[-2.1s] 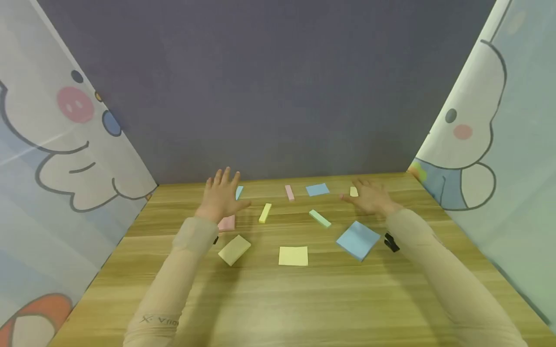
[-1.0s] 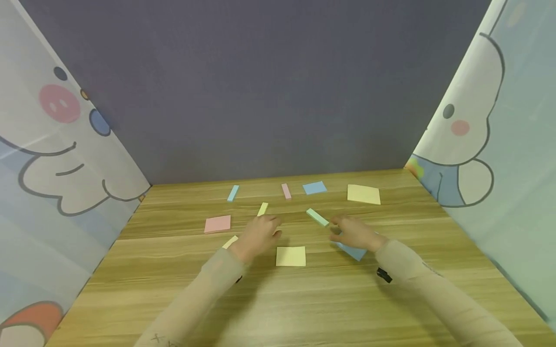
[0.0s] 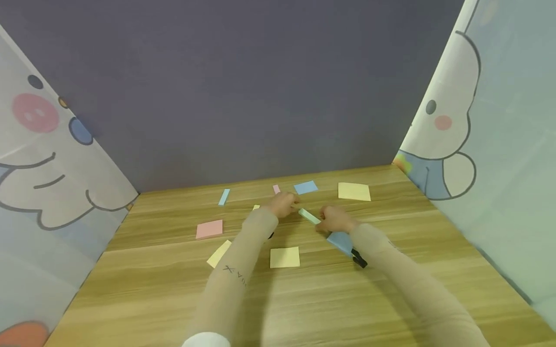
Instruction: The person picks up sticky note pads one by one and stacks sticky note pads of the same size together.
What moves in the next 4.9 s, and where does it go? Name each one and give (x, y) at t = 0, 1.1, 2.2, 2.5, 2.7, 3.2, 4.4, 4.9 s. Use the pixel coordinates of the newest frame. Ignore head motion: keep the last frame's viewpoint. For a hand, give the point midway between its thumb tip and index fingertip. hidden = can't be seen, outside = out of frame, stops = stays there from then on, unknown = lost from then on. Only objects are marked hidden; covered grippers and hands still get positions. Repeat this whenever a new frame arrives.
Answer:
left hand: (299, 209) (301, 221) (297, 224) (297, 225) (297, 225) (297, 224) (278, 208) (256, 217)

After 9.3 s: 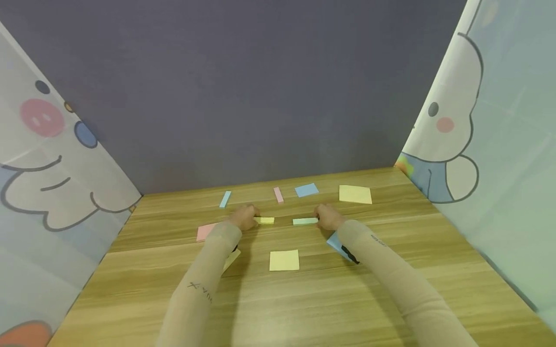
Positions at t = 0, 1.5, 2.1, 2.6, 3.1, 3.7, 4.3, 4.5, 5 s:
narrow yellow sticky note pad: (264, 220) (265, 222) (267, 221) (273, 220) (283, 217) (290, 217) (296, 217) (298, 218) (301, 219)
left hand: (257, 223) (255, 227) (257, 227) (264, 224) (274, 222) (281, 222) (288, 222) (290, 223) (294, 224)

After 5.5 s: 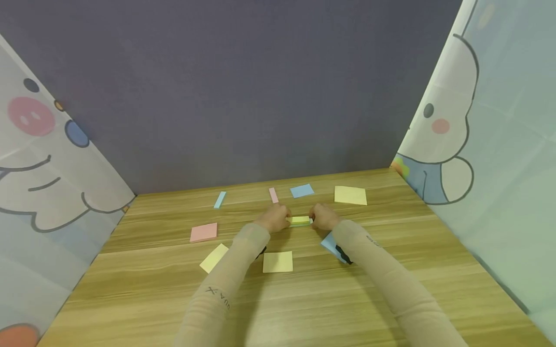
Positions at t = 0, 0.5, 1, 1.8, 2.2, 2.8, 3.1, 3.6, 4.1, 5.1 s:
left hand: (290, 224) (292, 224) (293, 225) (294, 225) (293, 225) (290, 226) (290, 227) (282, 226) (270, 214) (273, 203)

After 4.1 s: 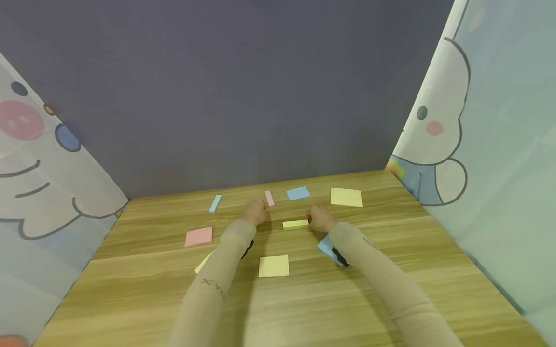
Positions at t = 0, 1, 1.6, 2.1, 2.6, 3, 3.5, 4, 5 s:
narrow pink sticky note pad: (269, 198) (271, 194) (273, 202) (274, 206) (271, 208) (272, 207) (272, 209) (272, 212) (277, 216)
left hand: (266, 217) (268, 206) (264, 210) (262, 212) (263, 217) (265, 218) (267, 225) (272, 212) (278, 219)

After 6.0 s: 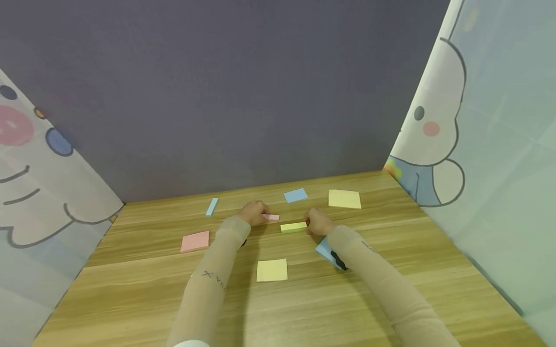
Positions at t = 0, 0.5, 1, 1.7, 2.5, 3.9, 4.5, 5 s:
narrow pink sticky note pad: (270, 217) (268, 218) (269, 218) (267, 217) (267, 217) (271, 216) (280, 214) (289, 217)
left hand: (269, 221) (262, 222) (259, 223) (257, 224) (258, 223) (262, 221) (271, 219) (280, 222)

